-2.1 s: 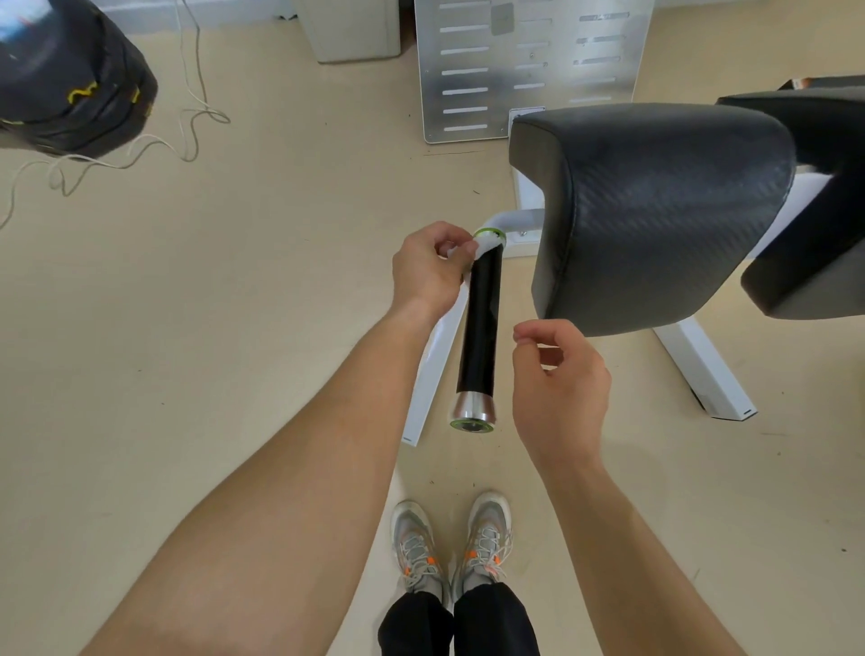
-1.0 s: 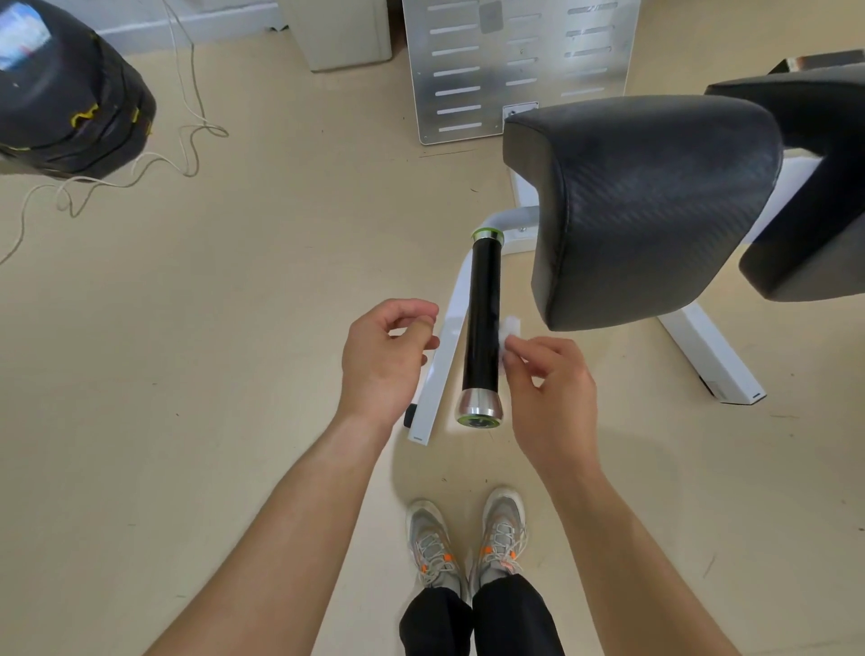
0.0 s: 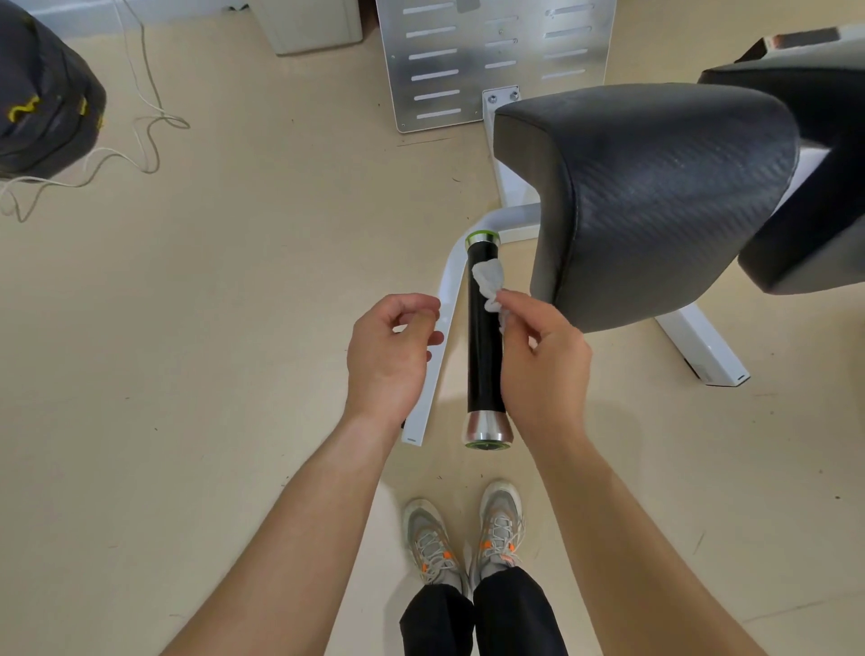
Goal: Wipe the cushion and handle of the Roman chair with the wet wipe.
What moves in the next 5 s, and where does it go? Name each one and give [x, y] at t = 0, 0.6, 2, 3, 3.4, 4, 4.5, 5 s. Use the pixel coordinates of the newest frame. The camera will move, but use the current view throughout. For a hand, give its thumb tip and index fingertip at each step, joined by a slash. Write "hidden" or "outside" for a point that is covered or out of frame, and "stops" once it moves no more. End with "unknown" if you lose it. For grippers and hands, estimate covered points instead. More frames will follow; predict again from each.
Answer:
white wet wipe: [489, 281] [484, 249] [477, 326] outside outside outside outside outside
left hand: [422, 315]/[439, 304] [404, 311]/[422, 305] [406, 349]/[426, 340] outside outside outside outside outside
right hand: [516, 316]/[493, 293] [475, 272]/[485, 244] [485, 355]/[468, 344] outside outside outside outside outside

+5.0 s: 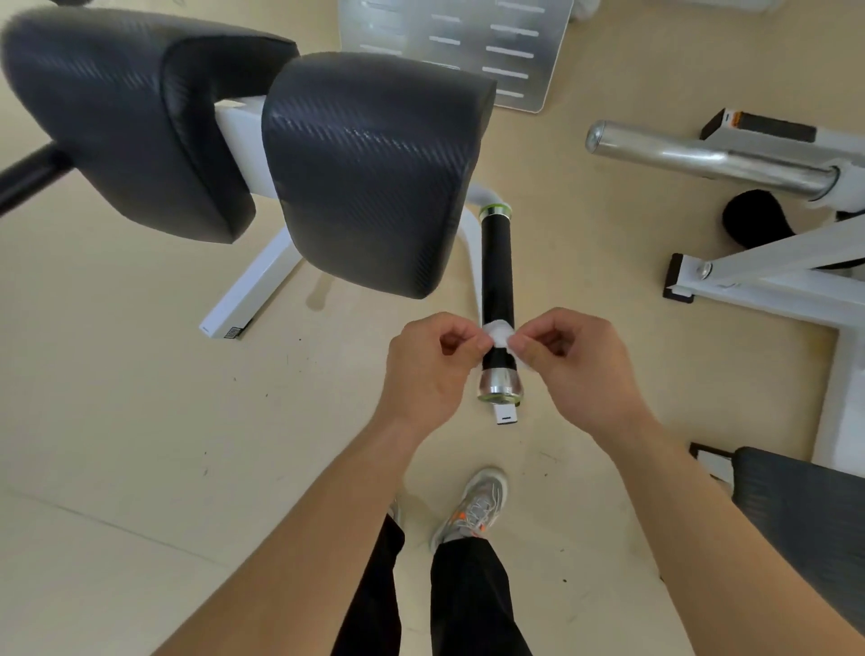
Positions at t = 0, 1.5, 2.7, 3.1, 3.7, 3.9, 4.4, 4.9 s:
white wet wipe: [499, 333] [502, 315] [492, 263] [482, 227] [503, 286] [509, 286] [491, 265] [500, 213]
left hand: [482, 336]/[481, 344] [501, 310]/[495, 305] [415, 290]/[432, 283] [412, 310]/[431, 307] [501, 286]/[497, 278] [499, 279]/[493, 280] [503, 292]/[511, 282] [538, 240]/[519, 246]
right hand: [510, 337]/[517, 346] [516, 319]/[513, 314] [495, 257]/[497, 262] [483, 215]/[484, 212] [505, 292]/[509, 268] [548, 293]/[541, 257] [568, 304]/[544, 282] [564, 295]/[542, 276]

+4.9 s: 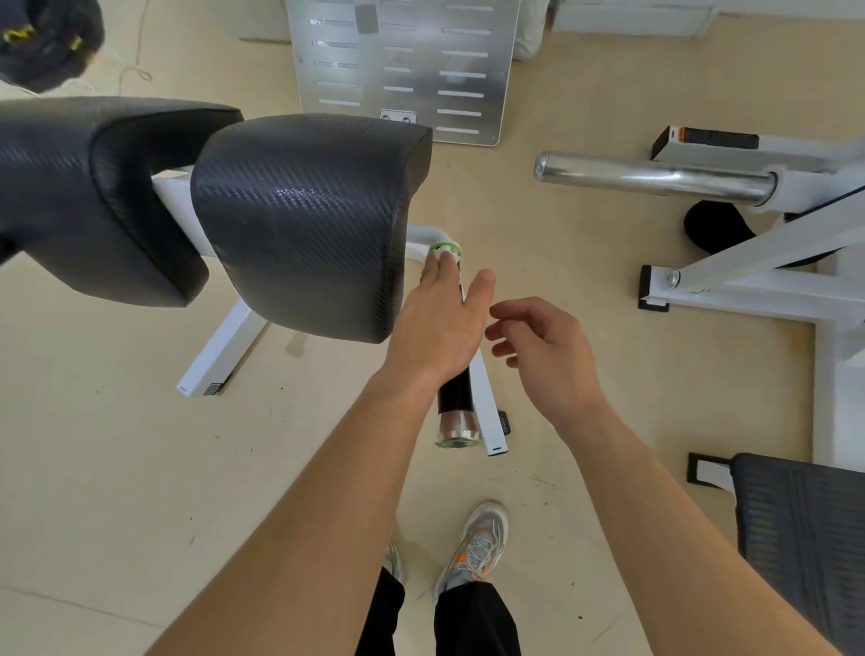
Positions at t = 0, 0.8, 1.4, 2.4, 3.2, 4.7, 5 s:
white wet wipe: [442, 253] [474, 292] [453, 324] hidden outside outside outside
left hand: [481, 276]/[466, 283] [431, 315]/[453, 297] [388, 342]/[410, 327] [366, 413]/[385, 403] outside outside outside
right hand: [514, 328]/[489, 311] [483, 290]/[476, 280] [453, 324]/[458, 327] [472, 422]/[465, 429] outside outside outside

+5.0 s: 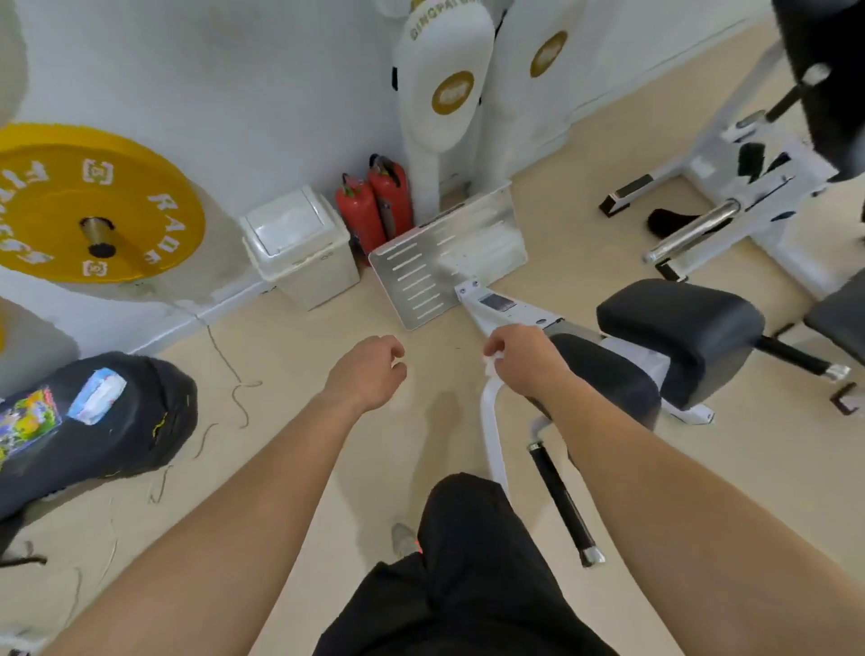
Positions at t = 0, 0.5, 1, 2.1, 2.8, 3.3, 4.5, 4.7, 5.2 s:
white wet wipe: [492, 361] [552, 272] [605, 269] [633, 331] [648, 365] [648, 374] [646, 345] [654, 354] [646, 350]
left hand: [401, 362]/[399, 352] [494, 228]/[496, 227] [574, 218]/[577, 221] [633, 335]/[640, 335] [642, 361]/[649, 363] [636, 368]/[644, 370] [617, 343]/[637, 358] [624, 350]/[644, 366] [618, 347]/[637, 362]
right hand: [510, 357]/[487, 351] [570, 271]/[556, 263] [619, 279]/[620, 270] [630, 336]/[629, 337] [625, 367]/[627, 368] [625, 372]/[627, 371] [632, 370]/[630, 374] [630, 370]/[629, 374] [626, 355]/[627, 361]

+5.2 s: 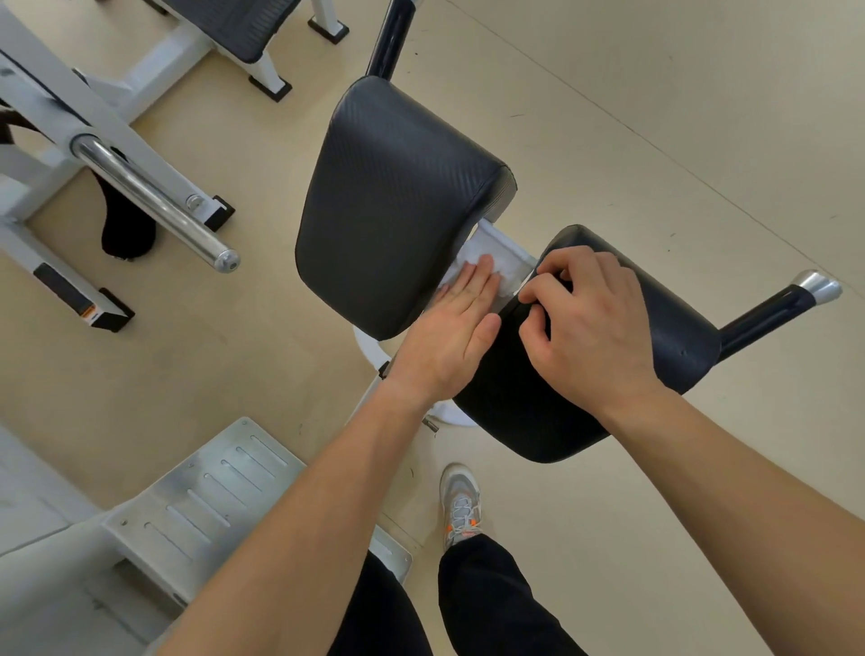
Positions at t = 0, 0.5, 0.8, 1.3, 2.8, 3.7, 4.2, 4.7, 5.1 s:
white wet wipe: [476, 261] [464, 263] [443, 311] [448, 311] [377, 419] [381, 470] [385, 439] [402, 380] [409, 388]
left hand: [493, 311]/[493, 271] [481, 307]/[477, 270] [462, 354]/[461, 314] [461, 353]/[469, 317] [376, 425]/[373, 417] [357, 477]/[354, 473] [358, 433]/[364, 426] [394, 399]/[393, 369] [398, 408]/[406, 377]
right hand: [538, 302]/[538, 296] [515, 303]/[517, 300] [533, 299]/[529, 292] [540, 302]/[536, 296] [384, 426]/[381, 412] [417, 461]/[401, 466] [423, 445]/[401, 449] [424, 419]/[418, 390] [422, 427]/[419, 390]

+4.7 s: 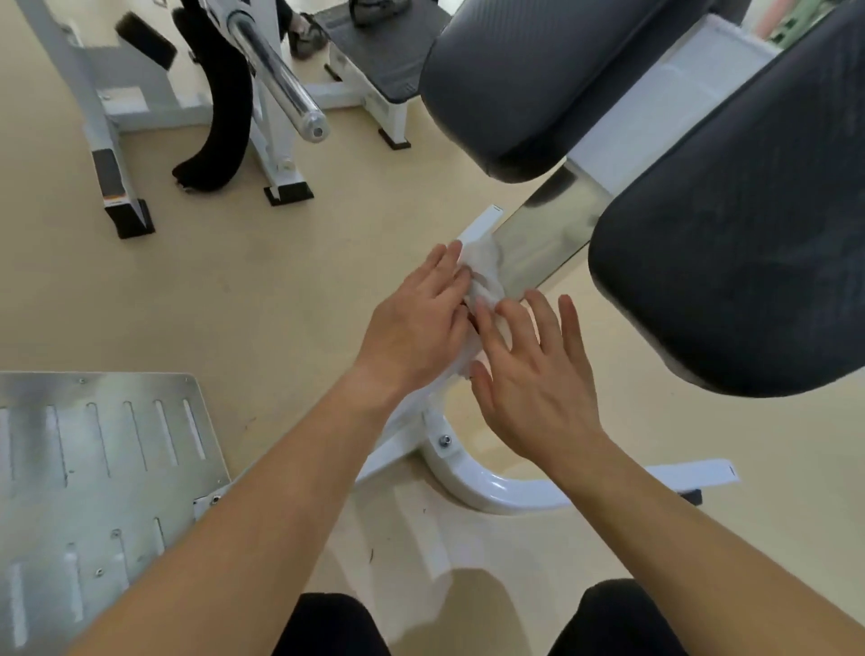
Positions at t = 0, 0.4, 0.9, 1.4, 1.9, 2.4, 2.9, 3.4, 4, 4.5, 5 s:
white wet wipe: [480, 275] [489, 283] [503, 265] [507, 265] [567, 210] [453, 309] [441, 341] [426, 339] [438, 345] [434, 374] [383, 374]
left hand: [458, 298]/[464, 273] [461, 307]/[486, 275] [454, 294]/[494, 255] [472, 285]/[506, 251] [529, 240]/[556, 207] [429, 353]/[448, 317] [418, 372]/[423, 333] [419, 384]/[414, 341] [435, 384]/[416, 331] [450, 437]/[419, 375] [392, 417]/[369, 369]
right hand: [486, 356]/[497, 299] [482, 361]/[501, 295] [480, 353]/[505, 289] [478, 332]/[520, 268] [497, 299]/[560, 233] [454, 381]/[467, 319] [477, 377]/[463, 350] [450, 393]/[449, 347] [460, 396]/[456, 327] [464, 435]/[457, 357] [405, 389]/[381, 329]

